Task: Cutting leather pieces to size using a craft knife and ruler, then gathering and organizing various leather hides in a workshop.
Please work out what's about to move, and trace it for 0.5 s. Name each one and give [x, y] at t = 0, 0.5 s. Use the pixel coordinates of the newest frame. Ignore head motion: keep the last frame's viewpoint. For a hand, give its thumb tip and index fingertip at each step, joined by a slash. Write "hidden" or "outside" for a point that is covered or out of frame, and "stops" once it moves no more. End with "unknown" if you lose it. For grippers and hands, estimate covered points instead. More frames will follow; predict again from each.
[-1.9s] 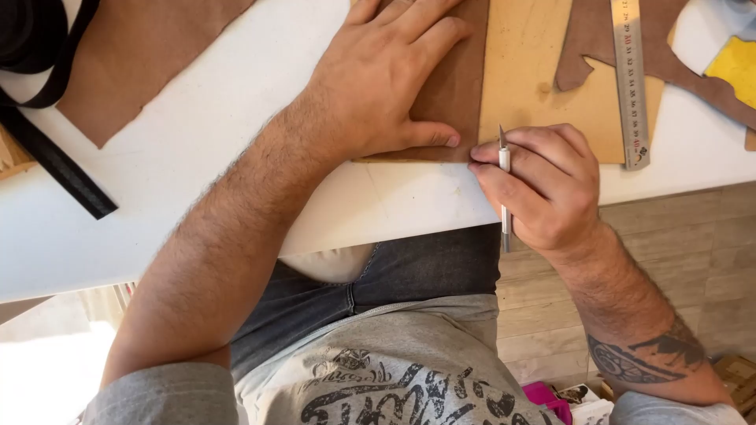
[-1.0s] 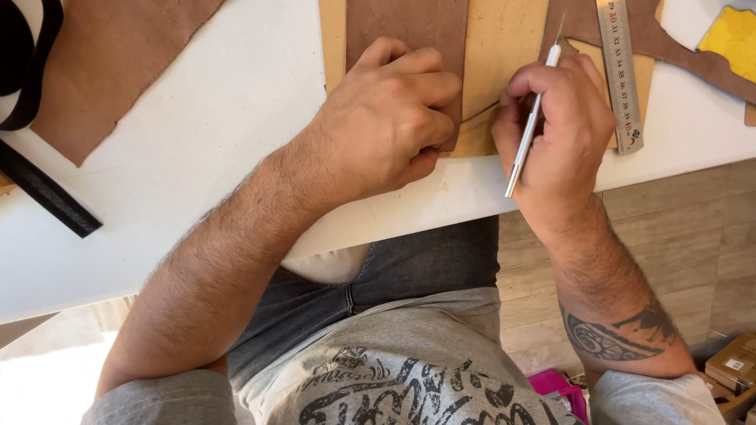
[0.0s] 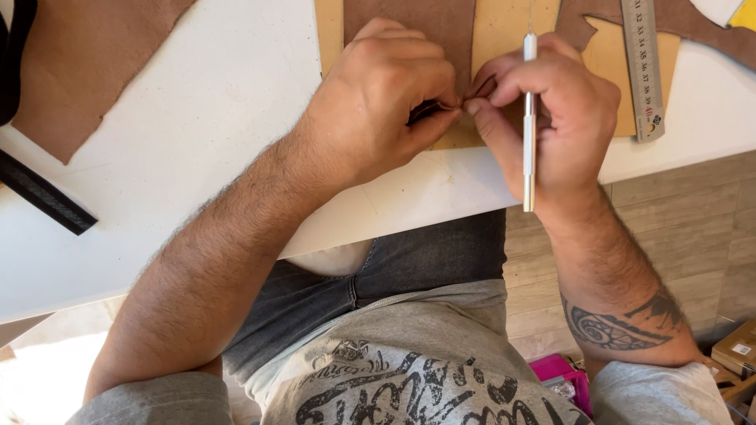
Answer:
silver craft knife: [529, 116] [618, 111]
thin leather sliver: [478, 90] [477, 120]
left hand: [457, 106]/[437, 111] [491, 148]/[433, 127]
right hand: [469, 92]/[497, 103] [575, 77]/[568, 66]

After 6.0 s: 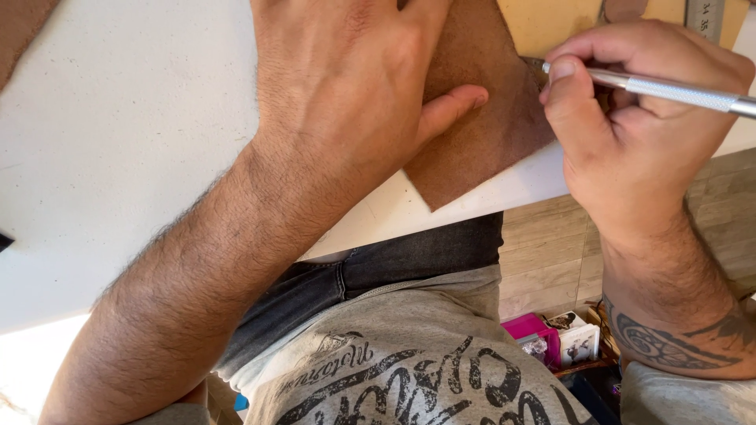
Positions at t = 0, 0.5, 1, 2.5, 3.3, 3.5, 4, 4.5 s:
silver craft knife: [650, 87] [658, 107] [674, 95] [660, 83] [637, 42] [649, 46] [677, 102] [607, 95]
rectangular brown leather piece: hidden hidden [467, 69] [465, 70] [455, 68] [455, 58] [455, 62] outside
right hand: [564, 48]/[554, 58] [575, 71]/[564, 76] [605, 50]/[593, 53] [591, 47]/[574, 51] [531, 3]/[520, 28] [534, 9]/[527, 24] [575, 55]/[558, 62] [535, 56]/[551, 39]

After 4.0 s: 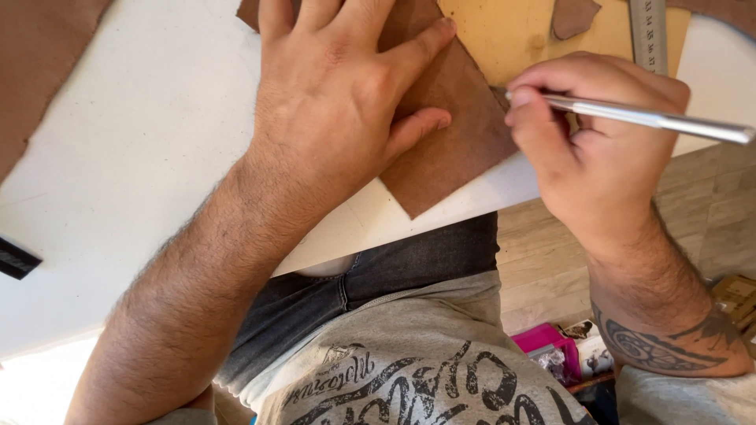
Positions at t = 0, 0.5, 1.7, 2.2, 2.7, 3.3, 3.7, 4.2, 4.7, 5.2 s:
silver craft knife: [620, 112] [555, 110] [541, 55] [631, 18] [554, 55] [642, 42] [591, 137] [536, 137] [513, 92] [510, 92]
rectangular brown leather piece: [425, 89] outside outside outside outside outside [354, 4] [352, 20] [345, 9] outside
thin leather sliver: hidden hidden [474, 48] hidden hidden [528, 12] [525, 3] stops
left hand: [445, 123]/[445, 27] [491, 151]/[439, 70] [421, 73]/[386, 94] [363, 50]/[332, 76] [394, 65]/[362, 92] [366, 13]/[355, 39] [444, 128]/[405, 133] [431, 114]/[416, 117] [418, 108]/[394, 124] [419, 86]/[388, 107]
right hand: [528, 77]/[515, 83] [490, 81]/[501, 66] [471, 18]/[494, 24] outside [436, 27]/[477, 24] outside [538, 91]/[540, 107] [472, 102]/[485, 114] [452, 65]/[467, 72] [444, 70]/[459, 76]

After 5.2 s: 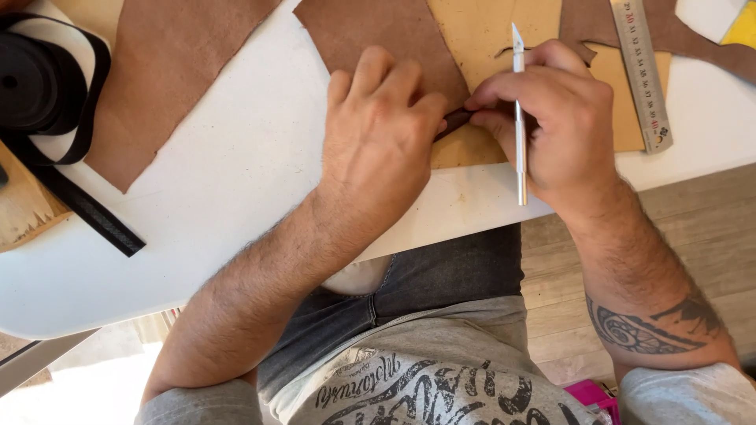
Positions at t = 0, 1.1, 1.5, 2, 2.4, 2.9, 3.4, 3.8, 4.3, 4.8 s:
silver craft knife: [520, 114] [501, 81] [503, 81] [493, 78] [487, 67] [491, 62] [519, 44] [521, 48] [513, 32] [536, 14]
rectangular brown leather piece: [390, 45] [390, 38] [394, 37] [390, 37] [390, 34] [399, 31] outside outside outside outside
left hand: [445, 111]/[420, 126] [412, 114]/[400, 103] [409, 83]/[385, 96] [279, 24]/[282, 31] unknown
right hand: [466, 98]/[478, 102] [458, 75]/[465, 69] [447, 71]/[459, 62] [430, 54]/[456, 56] [422, 49]/[448, 46] [425, 26]/[448, 41] outside/[477, 19] [431, 72]/outside [475, 19]/outside outside

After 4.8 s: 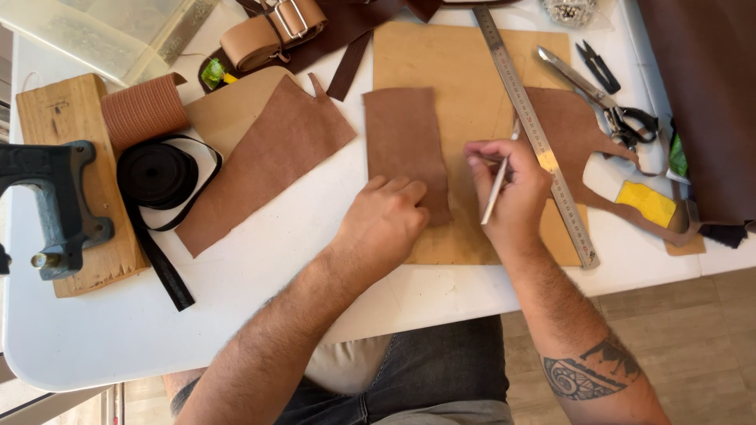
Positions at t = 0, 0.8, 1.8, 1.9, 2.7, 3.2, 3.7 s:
silver craft knife: [501, 174] [522, 181] [548, 200] [526, 203] [471, 197] [472, 200] [479, 202]
rectangular brown leather piece: [405, 153] [407, 147] [449, 172] [447, 172] [441, 163] [437, 175] [433, 182]
left hand: [415, 215]/[413, 222] [441, 242]/[435, 183] [410, 213]/[419, 219] [421, 210]/[421, 212] [419, 203]/[435, 198] [418, 206]/[434, 196] [408, 211]/[433, 203]
right hand: [474, 155]/[481, 151] [504, 153]/[493, 142] [499, 175]/[481, 182] [463, 209]/[466, 202] [432, 204]/[434, 207] [429, 207]/[431, 211] [443, 212]/[441, 213]

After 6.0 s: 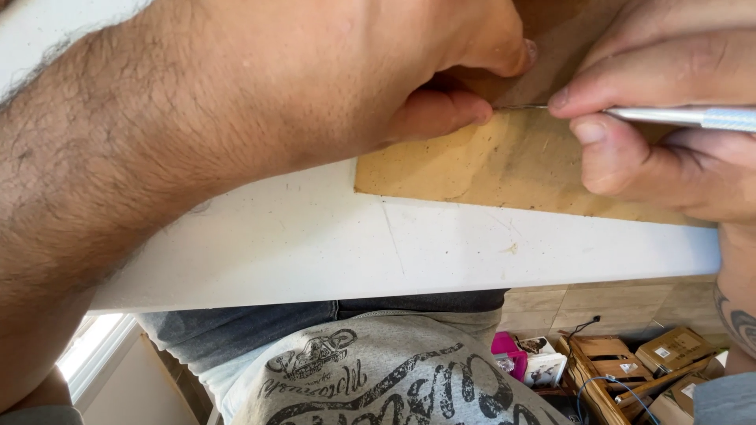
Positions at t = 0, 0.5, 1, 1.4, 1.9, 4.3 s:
silver craft knife: [667, 116] [703, 109] [723, 87] [716, 109] [561, 159] [696, 47]
rectangular brown leather piece: hidden [574, 40] [573, 41] [578, 32] outside hidden
right hand: [570, 125]/[550, 98] [591, 113]/[584, 94] [619, 101]/[610, 92] [663, 112]/[625, 80] [501, 94]/[491, 113] [587, 17]/[590, 26]

